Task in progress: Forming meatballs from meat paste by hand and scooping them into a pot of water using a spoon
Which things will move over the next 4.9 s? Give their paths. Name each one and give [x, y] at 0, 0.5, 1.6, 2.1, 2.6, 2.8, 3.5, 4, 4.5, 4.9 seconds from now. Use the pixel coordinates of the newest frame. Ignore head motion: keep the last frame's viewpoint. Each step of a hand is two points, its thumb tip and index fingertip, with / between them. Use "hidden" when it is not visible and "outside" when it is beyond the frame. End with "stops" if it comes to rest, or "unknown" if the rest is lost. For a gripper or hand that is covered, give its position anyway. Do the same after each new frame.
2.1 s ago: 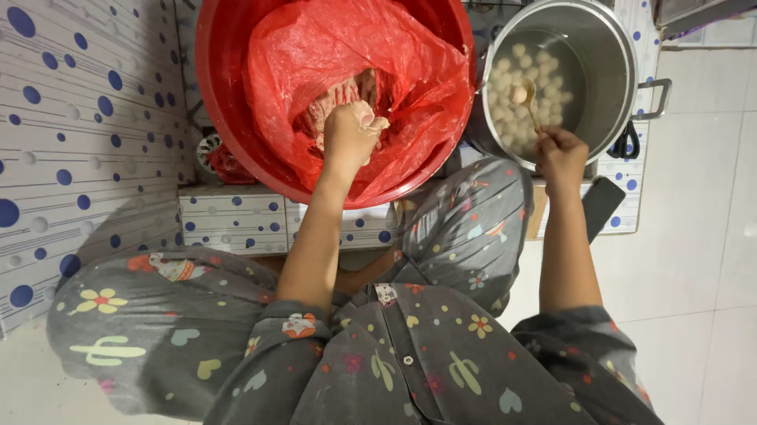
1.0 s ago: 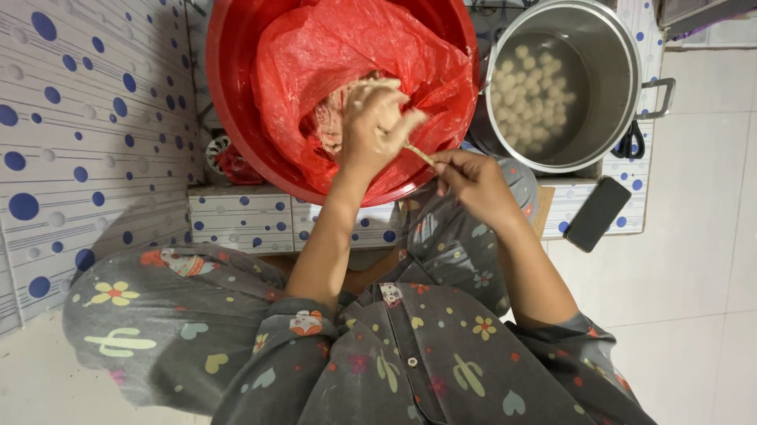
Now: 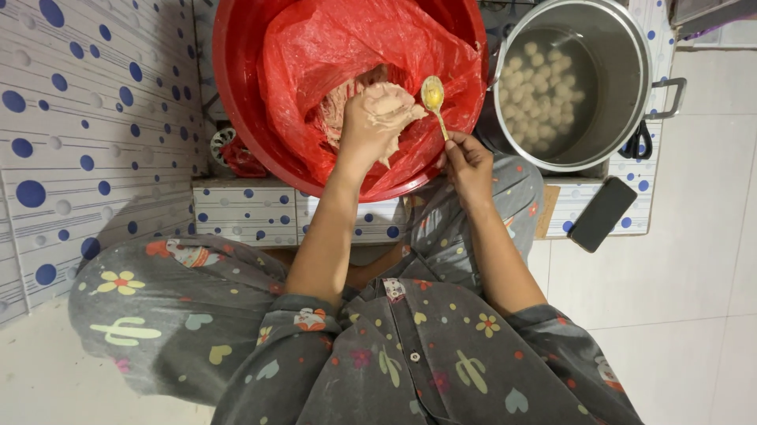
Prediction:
gold spoon: [438, 110] [439, 110] [438, 108] [456, 99] [405, 102] [405, 115] [538, 110] [463, 121] [431, 147] [430, 133]
handful of meat paste: [386, 111] [382, 112] [384, 122] [385, 110] [378, 122] [376, 128] [373, 116] [380, 119] [392, 105] [368, 111]
pale meatball: hidden hidden [381, 106] [384, 101] [379, 105] [385, 110] [527, 101] hidden hidden hidden
left hand: [419, 110]/[407, 103] [409, 93]/[404, 113] [406, 112]/[397, 118] [424, 116]/[407, 91] [409, 114]/[402, 118] [400, 120]/[397, 117] [392, 121]/[383, 121] [415, 99]/[388, 111] [433, 117]/[421, 107] [373, 83]/[365, 96]
right hand: [447, 141]/[441, 133] [449, 140]/[442, 132] [448, 139]/[443, 131] [472, 135]/[470, 121] [449, 140]/[435, 123] [434, 146]/[421, 137] [551, 131]/[548, 124] [494, 154]/[485, 156] [453, 165]/[443, 157] [453, 158]/[445, 149]

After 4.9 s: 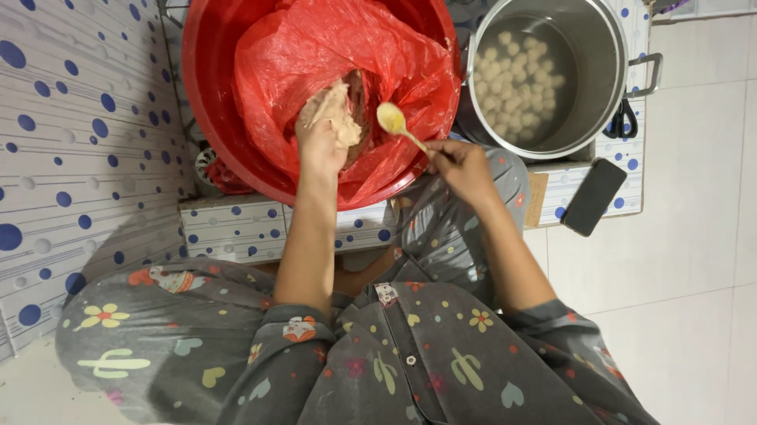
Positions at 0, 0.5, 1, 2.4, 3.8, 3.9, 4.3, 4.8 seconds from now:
gold spoon: [405, 131] [420, 101] [418, 101] [422, 98] [381, 162] [409, 147] [508, 108] [463, 109]
handful of meat paste: [336, 116] [360, 117] [360, 130] [341, 151] [338, 144] stops
pale meatball: hidden hidden [356, 115] [333, 131] [364, 147] [391, 128] [497, 100] hidden
left hand: [338, 87]/[331, 101] [381, 111]/[364, 108] [384, 118]/[372, 125] [373, 142]/[348, 152] [360, 147]/[357, 136] [351, 144]/[352, 142] [351, 144]/[347, 144] [372, 123]/[352, 139]
right hand: [430, 154]/[421, 146] [433, 131]/[429, 122] [430, 131]/[427, 121] [431, 128]/[429, 118] [417, 187]/[405, 180] [438, 183]/[426, 171] [520, 124]/[517, 118] [496, 143]/[489, 130]

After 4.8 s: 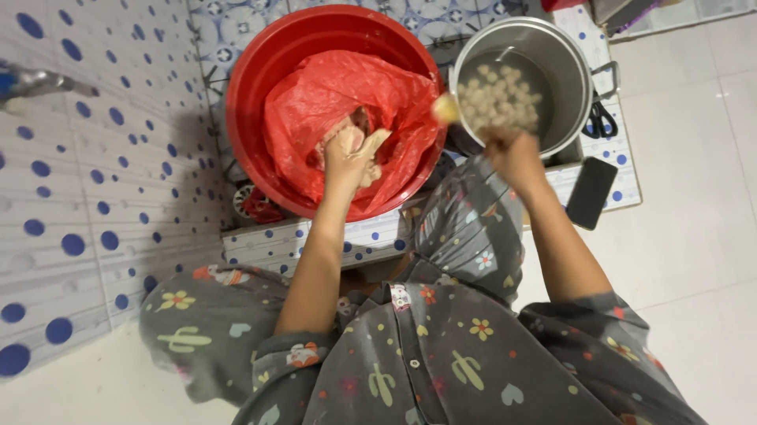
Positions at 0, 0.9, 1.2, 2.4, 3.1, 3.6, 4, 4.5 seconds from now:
gold spoon: [457, 120] [483, 110] [496, 135] [483, 101] [481, 99] [444, 96] [378, 124] [380, 161]
handful of meat paste: [358, 151] [342, 153] [351, 147] [358, 147] [361, 147] [358, 142] [359, 149] [350, 159]
left hand: [382, 134]/[368, 149] [362, 143]/[347, 139] [392, 142]/[367, 156] [388, 140]/[373, 139] [386, 147]/[373, 146] [396, 140]/[379, 125] [388, 138]/[378, 149] [373, 162]/[369, 158]
right hand: [489, 143]/[481, 135] [505, 129]/[500, 121] [512, 142]/[515, 142] [489, 129]/[489, 122] [489, 128]/[487, 121] [468, 131]/[463, 119] [421, 157]/[406, 145] [409, 178]/[400, 174]

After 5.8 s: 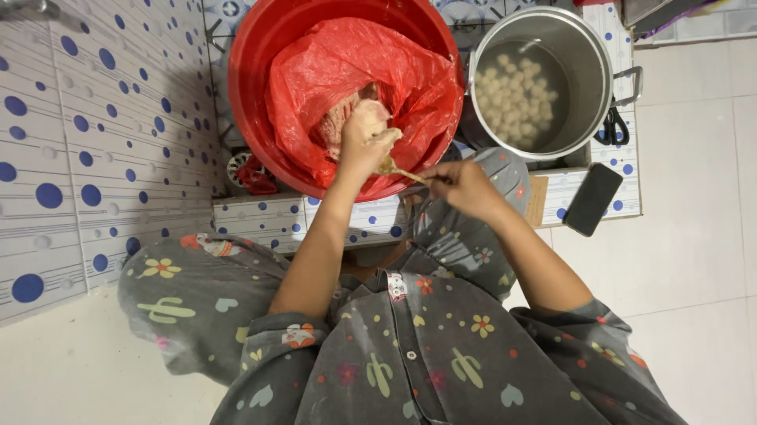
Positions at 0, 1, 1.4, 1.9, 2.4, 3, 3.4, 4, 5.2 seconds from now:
gold spoon: [402, 172] [461, 111] [467, 106] [464, 107] [464, 107] [464, 107] [458, 98] [389, 115] [504, 85]
handful of meat paste: [371, 123] [354, 124] [365, 124] [364, 119] [367, 128] [364, 127] [363, 120] [369, 131] [364, 143]
left hand: [398, 129]/[382, 115] [392, 121]/[366, 122] [396, 123]/[388, 117] [375, 105]/[388, 120] [394, 125]/[389, 122] [392, 122]/[379, 122] [397, 116]/[388, 113] [397, 128]/[386, 132] [380, 146]/[372, 147]
right hand: [428, 187]/[419, 180] [474, 141]/[471, 132] [475, 139]/[473, 128] [473, 138]/[470, 129] [474, 138]/[470, 128] [474, 138]/[468, 128] [474, 134]/[470, 123] [430, 151]/[415, 136] [510, 117]/[509, 112]

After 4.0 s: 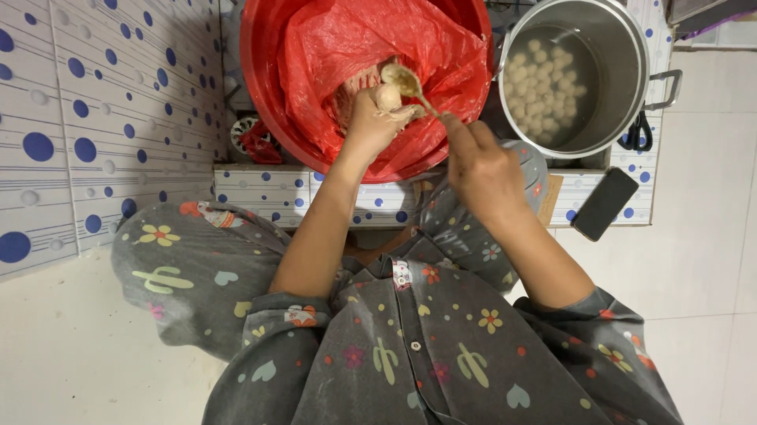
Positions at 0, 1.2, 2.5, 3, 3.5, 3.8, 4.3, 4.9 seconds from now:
gold spoon: [418, 96] [536, 74] [520, 66] [520, 70] [516, 69] [512, 69] [517, 60] [509, 74]
handful of meat paste: [389, 110] [379, 120] hidden [364, 105] [400, 85] outside outside [367, 69]
left hand: [420, 109]/[408, 112] [396, 126]/[387, 126] [375, 76]/[372, 64] [368, 119]/[363, 96] [434, 81]/[405, 101] outside/[418, 0] [452, 3]/[427, 34] [373, 40]/[372, 50]
right hand: [457, 140]/[443, 122] [536, 110]/[536, 104] [517, 102]/[518, 94] [518, 105]/[519, 97] [516, 105]/[515, 96] [512, 104]/[511, 92] [516, 96]/[513, 86] [510, 109]/[511, 98]

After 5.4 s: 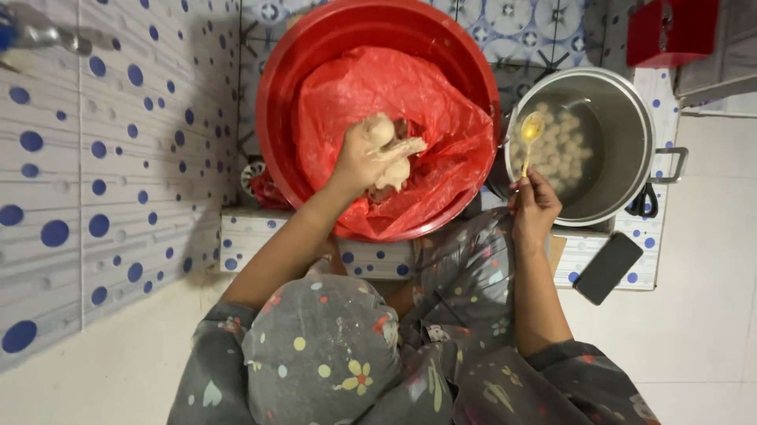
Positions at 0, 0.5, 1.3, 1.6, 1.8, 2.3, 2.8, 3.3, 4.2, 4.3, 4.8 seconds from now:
gold spoon: [529, 143] [531, 143] [502, 129] [475, 129] [452, 135] [425, 139] [463, 171] [547, 167] [543, 150] [542, 150] [530, 146]
handful of meat paste: [388, 153] [387, 152] [388, 150] [391, 138] [400, 142] [403, 150] [402, 151] [387, 156] [387, 164] [391, 166] [383, 160]
pale meatball: [380, 130] [385, 136] [383, 135] [392, 133] [398, 132] [403, 135] [453, 156] [534, 155] hidden hidden hidden
left hand: [399, 146]/[391, 155] [409, 154]/[401, 146] [415, 143]/[401, 152] [422, 137]/[415, 138] [434, 152]/[423, 134] [429, 143]/[427, 138] [419, 158]/[410, 153] [401, 165]/[396, 154] [386, 154]/[388, 153] [392, 160]/[392, 161] [399, 150]/[397, 142]
right hand: [525, 178]/[527, 168] [527, 179]/[528, 169] [508, 173]/[509, 160] [499, 173]/[492, 156] [488, 183]/[473, 161] [464, 183]/[451, 156] [490, 204]/[483, 192] [553, 188]/[551, 181] [544, 184]/[544, 176] [539, 184]/[541, 176] [530, 181]/[532, 171]

